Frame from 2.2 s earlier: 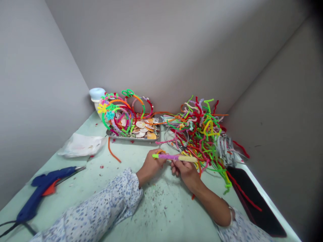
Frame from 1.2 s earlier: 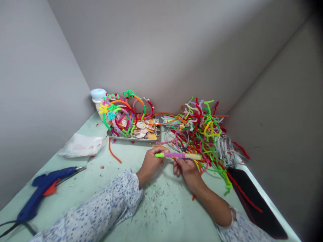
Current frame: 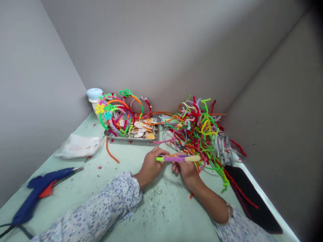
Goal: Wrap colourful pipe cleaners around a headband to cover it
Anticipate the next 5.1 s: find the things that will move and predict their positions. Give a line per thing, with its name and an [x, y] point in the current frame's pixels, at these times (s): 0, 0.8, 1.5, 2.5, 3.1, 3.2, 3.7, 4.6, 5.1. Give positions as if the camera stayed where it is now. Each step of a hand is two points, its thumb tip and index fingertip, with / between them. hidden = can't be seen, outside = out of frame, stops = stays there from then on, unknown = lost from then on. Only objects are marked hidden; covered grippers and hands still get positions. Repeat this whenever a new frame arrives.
headband wrapped in green, lilac, cream and purple: [179, 159] [177, 157] [176, 154] [176, 153] [177, 154] [176, 153] [178, 156] [176, 153] [175, 153]
light orange pipe cleaner: [169, 155] [168, 160] [167, 162] [167, 164] [167, 164] [167, 164] [167, 165] [163, 163] [162, 160]
left hand: [164, 159]/[170, 157] [165, 158]/[168, 159] [166, 158]/[167, 162] [167, 158]/[170, 163] [169, 159]/[172, 165] [169, 159]/[172, 165] [167, 163]/[168, 164] [171, 159]/[169, 158] [170, 160]/[166, 159]

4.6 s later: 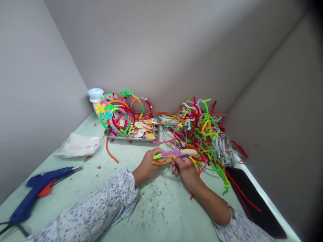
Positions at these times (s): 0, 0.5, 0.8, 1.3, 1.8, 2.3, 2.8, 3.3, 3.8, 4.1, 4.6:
headband wrapped in green, lilac, cream and purple: [176, 153] [174, 153] [174, 155] [173, 156] [173, 156] [173, 154] [173, 154] [175, 157] [175, 162] [174, 163] [174, 154]
light orange pipe cleaner: [162, 163] [161, 160] [162, 159] [162, 153] [162, 153] [165, 157] [159, 149] stops
left hand: [170, 159]/[169, 158] [170, 160]/[166, 159] [170, 159]/[165, 159] [168, 158]/[165, 159] [166, 158]/[164, 162] [165, 156]/[161, 162] [165, 150]/[161, 162] [168, 156]/[167, 161] [170, 157]/[168, 163] [170, 157]/[168, 163] [169, 157]/[165, 166]

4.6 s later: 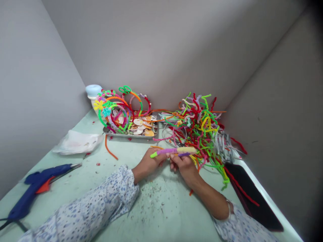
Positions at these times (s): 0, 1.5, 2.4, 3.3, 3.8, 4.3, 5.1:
light orange pipe cleaner: [158, 148] [162, 146] [169, 158] [165, 165] stops
left hand: [169, 153]/[165, 163] [167, 155]/[168, 155] [166, 155]/[170, 156] [169, 155]/[172, 160] [169, 156]/[171, 164] [170, 156]/[171, 164] [171, 161]/[173, 159]

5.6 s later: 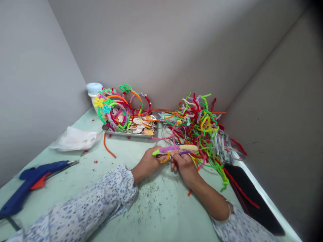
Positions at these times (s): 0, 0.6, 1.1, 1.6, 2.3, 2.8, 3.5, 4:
headband wrapped in green, lilac, cream and purple: [176, 148] [175, 147] [174, 147] [174, 149] [173, 149] [173, 147] [173, 154] [173, 131]
light orange pipe cleaner: [166, 159] [165, 153] [163, 145] [164, 145] [163, 146] [165, 153] [163, 147] [167, 152]
left hand: [171, 157]/[171, 156] [170, 156]/[171, 156] [170, 155]/[171, 157] [168, 153]/[168, 158] [165, 151]/[164, 159] [165, 152]/[163, 159] [167, 152]/[165, 156] [165, 146]/[163, 157]
right hand: [172, 152]/[172, 162] [171, 152]/[171, 162] [171, 153]/[171, 162] [171, 153]/[171, 162] [171, 153]/[171, 164] [171, 156]/[169, 160] [173, 153]/[171, 158] [177, 150]/[174, 150]

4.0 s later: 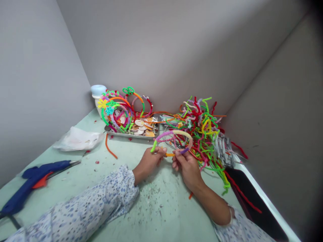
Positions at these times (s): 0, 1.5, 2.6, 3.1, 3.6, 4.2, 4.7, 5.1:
headband wrapped in green, lilac, cream and purple: [174, 133] [174, 125] [176, 124] [178, 127] [175, 128] [176, 129] [175, 131] [175, 132]
light orange pipe cleaner: [168, 155] [165, 160] [164, 160] [167, 161] stops
left hand: [166, 148]/[163, 159] [168, 151]/[166, 157] [169, 152]/[169, 155] [169, 152]/[169, 158] [168, 152]/[166, 158] stops
right hand: [177, 152]/[174, 152] [179, 151]/[175, 150] [175, 153]/[173, 151] [174, 153]/[171, 152] [173, 153]/[170, 153] stops

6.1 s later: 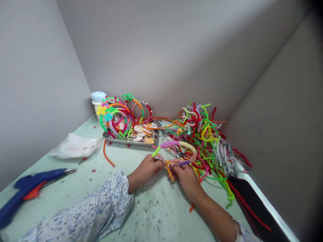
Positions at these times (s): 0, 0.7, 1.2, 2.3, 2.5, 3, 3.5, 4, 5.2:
headband wrapped in green, lilac, cream and purple: [177, 143] [178, 137] [177, 135] [175, 138] [174, 139] [173, 139] [173, 139] [171, 140] [175, 137]
light orange pipe cleaner: [169, 171] [170, 171] [173, 169] [172, 159] [171, 158] [168, 157] [167, 157] [164, 158] [168, 158]
left hand: [165, 164]/[165, 168] [168, 164]/[166, 160] [169, 166]/[167, 163] [168, 165]/[167, 165] [168, 164]/[166, 166] [167, 164]/[165, 164] [165, 162]/[164, 166] [163, 163]/[161, 167] [165, 162]/[167, 163]

